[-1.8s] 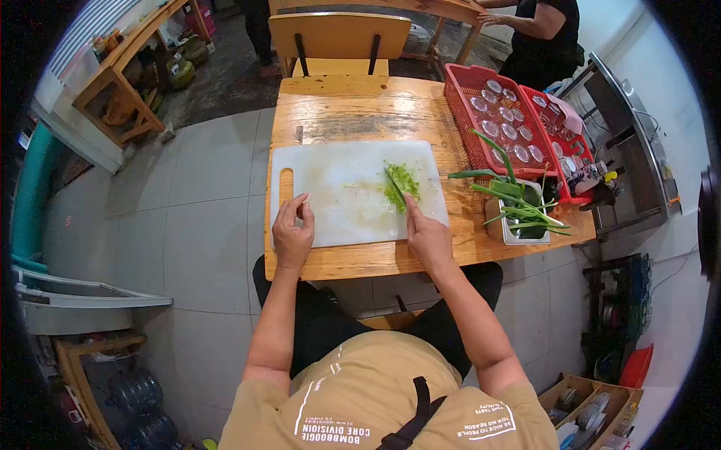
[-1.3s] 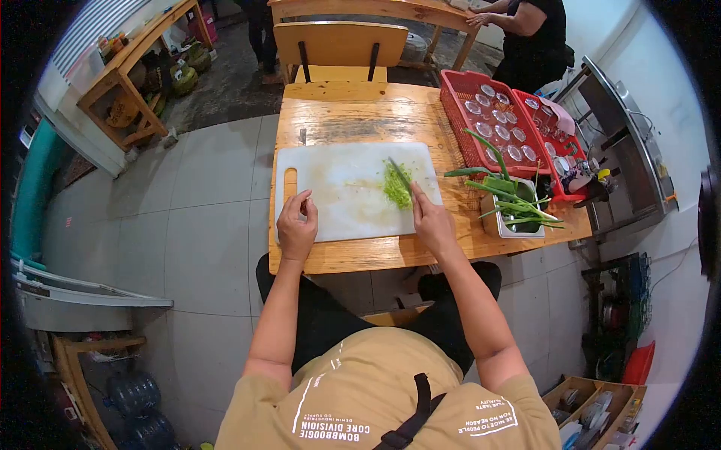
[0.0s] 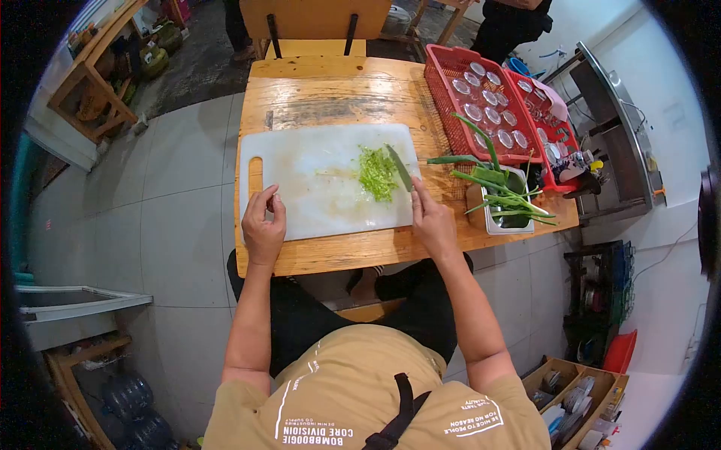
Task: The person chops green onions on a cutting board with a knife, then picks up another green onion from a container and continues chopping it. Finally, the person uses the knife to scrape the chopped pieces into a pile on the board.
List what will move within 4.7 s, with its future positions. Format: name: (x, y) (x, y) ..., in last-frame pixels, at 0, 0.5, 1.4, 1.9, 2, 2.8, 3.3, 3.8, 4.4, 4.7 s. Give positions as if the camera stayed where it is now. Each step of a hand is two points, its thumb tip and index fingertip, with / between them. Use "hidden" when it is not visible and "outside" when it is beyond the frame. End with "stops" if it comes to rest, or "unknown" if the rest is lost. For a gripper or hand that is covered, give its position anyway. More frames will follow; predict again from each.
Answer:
kitchen knife: (407, 179) (404, 176) (409, 190) (401, 180) (403, 182) (407, 192) (394, 194) (400, 205) (409, 224) (408, 222)
right hand: (413, 193)/(413, 173) (407, 189)/(405, 169) (414, 206)/(414, 187) (407, 192)/(407, 174) (406, 195)/(407, 175) (406, 206)/(414, 180) (400, 204)/(397, 191) (407, 206)/(391, 202) (408, 214)/(404, 209) (393, 219)/(391, 212)

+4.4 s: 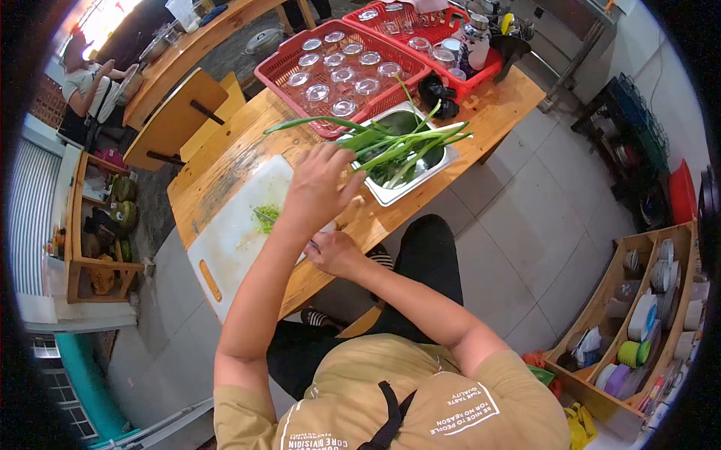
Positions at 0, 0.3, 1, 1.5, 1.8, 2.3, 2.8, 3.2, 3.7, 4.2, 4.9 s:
kitchen knife: (314, 244) (312, 243) (306, 239) (301, 237) (295, 232) (283, 208) (217, 218) (231, 212) (228, 235) (227, 238) (233, 231)
thin leafy green stalk: (412, 116) (415, 106) (425, 111) (371, 67) (309, 86) (207, 275) (223, 292) (227, 282) (223, 289) (227, 290) (229, 293)
left hand: (360, 170)/(352, 157) (418, 123)/(409, 120) (424, 121)/(408, 121) (374, 64)/(368, 68) (318, 84)/(323, 87) (219, 270)/(225, 271) (239, 288)/(243, 289) (239, 275)/(248, 272) (230, 271)/(237, 262) (234, 275)/(240, 265) (239, 281)/(246, 273)
right hand: (302, 240)/(304, 233) (304, 246)/(306, 238) (304, 254)/(303, 235) (300, 239)/(302, 231) (299, 237)/(301, 227) (287, 226)/(295, 230) (219, 241)/(226, 241) (234, 230)/(233, 236) (228, 259)/(235, 257) (228, 262)/(237, 265) (233, 254)/(240, 256)

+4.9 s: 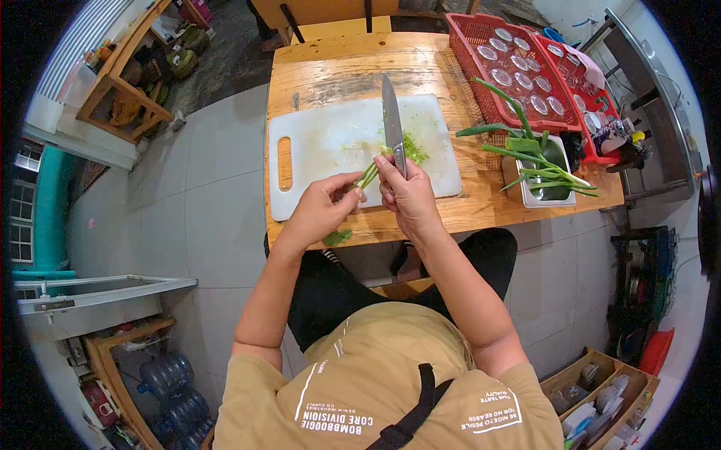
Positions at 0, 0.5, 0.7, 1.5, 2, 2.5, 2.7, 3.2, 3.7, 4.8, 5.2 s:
kitchen knife: (395, 133) (418, 136) (421, 137) (435, 143) (461, 158) (476, 207) (472, 203) (469, 205) (474, 207) (403, 189) (401, 190)
thin leafy green stalk: (357, 191) (372, 194) (377, 193) (388, 209) (407, 198) (413, 190) (414, 189) (413, 189) (401, 192) (341, 190) (341, 189)
left hand: (362, 185)/(367, 180) (387, 174)/(389, 169) (395, 176)/(397, 175) (415, 179)/(415, 178) (444, 185)/(443, 173) (456, 180)/(454, 177) (456, 181)/(454, 179) (456, 182)/(455, 177) (447, 180)/(447, 178) (384, 165)/(385, 160) (383, 166)/(383, 161)
right hand: (378, 153)/(380, 161) (414, 149)/(404, 157) (416, 155)/(406, 162) (421, 166)/(418, 172) (451, 176)/(446, 179) (476, 231)/(484, 205) (470, 234)/(479, 206) (468, 235)/(475, 206) (475, 234)/(482, 208) (407, 224)/(411, 192) (405, 226)/(408, 193)

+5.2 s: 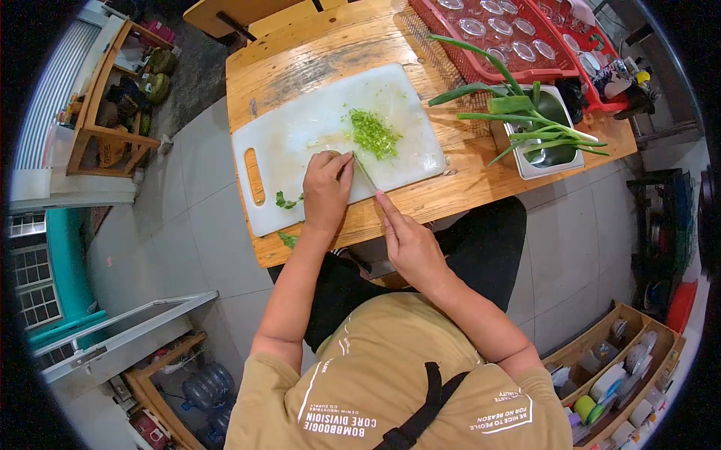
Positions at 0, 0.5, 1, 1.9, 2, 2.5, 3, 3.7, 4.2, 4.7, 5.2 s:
kitchen knife: (372, 183) (371, 180) (367, 180) (362, 169) (365, 175) (362, 170) (365, 179) (364, 180) (367, 182) (359, 170) (364, 180)
right hand: (384, 222)/(380, 186) (385, 221)/(381, 183) (379, 217)/(375, 181) (376, 206)/(370, 172) (379, 212)/(374, 177) (375, 204)/(368, 171) (377, 219)/(373, 183) (377, 218)/(372, 183) (378, 218)/(374, 182) (373, 207)/(366, 173) (376, 221)/(371, 185)

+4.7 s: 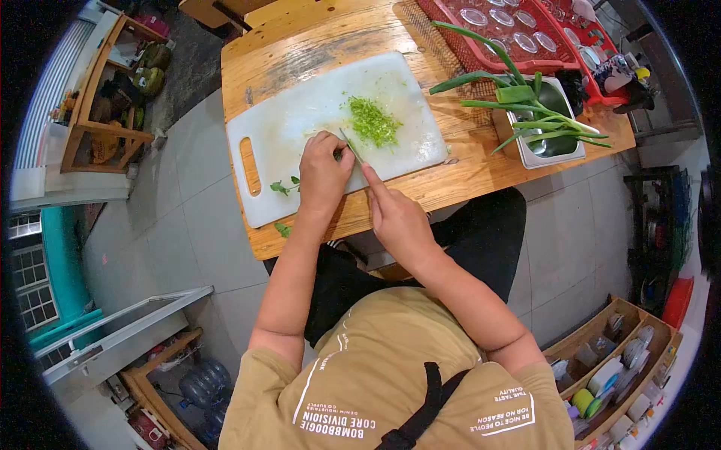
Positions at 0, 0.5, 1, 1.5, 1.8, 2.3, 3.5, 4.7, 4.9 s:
right hand: (373, 196)/(366, 161) (377, 210)/(371, 173) (378, 209)/(373, 172) (372, 195)/(365, 159) (378, 209)/(371, 172) (373, 198)/(367, 163) (375, 197)/(367, 162) (376, 199)/(368, 167) (376, 204)/(370, 169)

